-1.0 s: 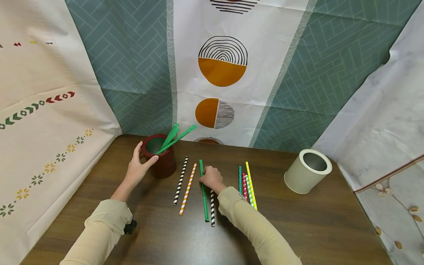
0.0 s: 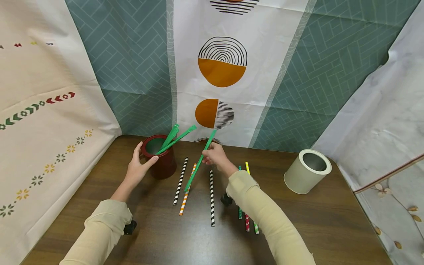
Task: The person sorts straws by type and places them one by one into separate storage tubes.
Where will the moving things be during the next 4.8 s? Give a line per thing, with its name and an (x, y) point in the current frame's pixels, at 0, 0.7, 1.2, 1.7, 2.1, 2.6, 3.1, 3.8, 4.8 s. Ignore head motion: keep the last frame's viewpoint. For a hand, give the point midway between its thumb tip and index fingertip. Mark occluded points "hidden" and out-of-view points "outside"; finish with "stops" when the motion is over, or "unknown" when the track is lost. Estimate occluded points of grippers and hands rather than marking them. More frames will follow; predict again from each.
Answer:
green wrapped straw: (201, 160) (200, 129) (187, 134) (175, 140) (170, 140) stops
left hand: (146, 149) (146, 149) (146, 149) (146, 149) (146, 149) (146, 149) (146, 149) (144, 155) (167, 180)
right hand: (203, 152) (204, 123) (189, 130) (173, 142) (179, 149) (208, 157) (240, 159) (309, 147) (319, 162)

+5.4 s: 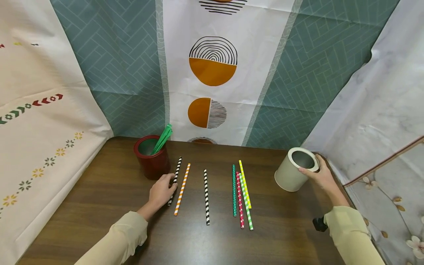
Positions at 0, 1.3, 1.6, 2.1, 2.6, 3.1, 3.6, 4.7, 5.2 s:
black and white striped straw: (175, 182) (179, 180) (179, 177) (186, 169) (198, 168) (211, 161) (224, 156) (253, 141) (269, 140)
left hand: (174, 180) (177, 177) (177, 174) (184, 167) (196, 165) (210, 160) (223, 155) (250, 139) (266, 137)

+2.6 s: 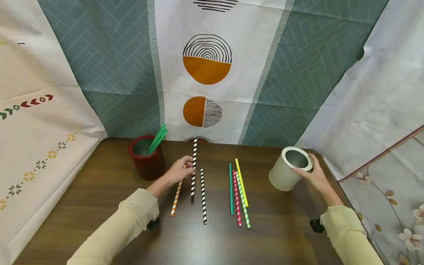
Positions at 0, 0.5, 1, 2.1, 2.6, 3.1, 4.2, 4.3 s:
black and white striped straw: (194, 167) (207, 160) (220, 155) (249, 140) (265, 139) (276, 141) (288, 155) (288, 156)
left hand: (192, 165) (206, 159) (219, 154) (246, 137) (261, 135) (273, 139) (283, 151) (281, 151)

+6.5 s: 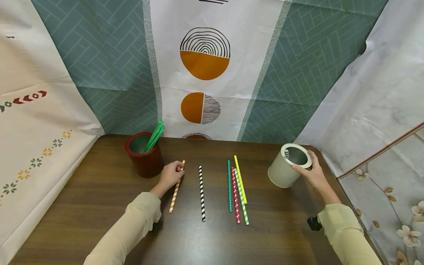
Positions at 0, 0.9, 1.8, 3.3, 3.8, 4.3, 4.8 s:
orange and white striped straw: (177, 187) (177, 187) (191, 181) (239, 139) (254, 135) (265, 137) (274, 141)
left hand: (182, 169) (180, 172) (193, 164) (232, 123) (246, 124) (257, 127) (265, 131)

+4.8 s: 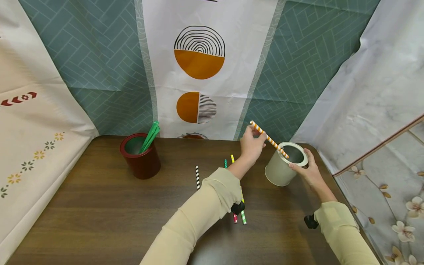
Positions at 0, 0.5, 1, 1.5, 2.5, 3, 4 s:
orange and white striped straw: (270, 140) (275, 145) (280, 149) (283, 153) stops
black and white striped straw: (197, 179) (197, 179) (197, 179) (197, 179) (197, 179) (197, 179) (197, 193)
left hand: (261, 130) (268, 136) (275, 143) (277, 147) (225, 155) (211, 168) (196, 178)

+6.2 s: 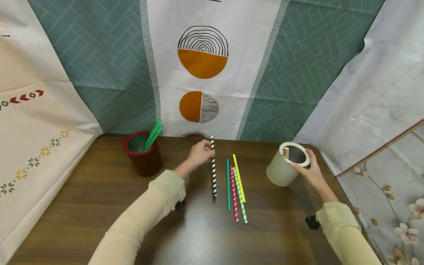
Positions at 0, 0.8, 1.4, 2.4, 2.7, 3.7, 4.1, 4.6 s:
black and white striped straw: (213, 166) (237, 147) (256, 127) (276, 137) (280, 141) (284, 151) (287, 153) (286, 154)
left hand: (211, 150) (233, 131) (248, 113) (268, 127) (273, 131) (279, 149) (281, 151) (267, 151)

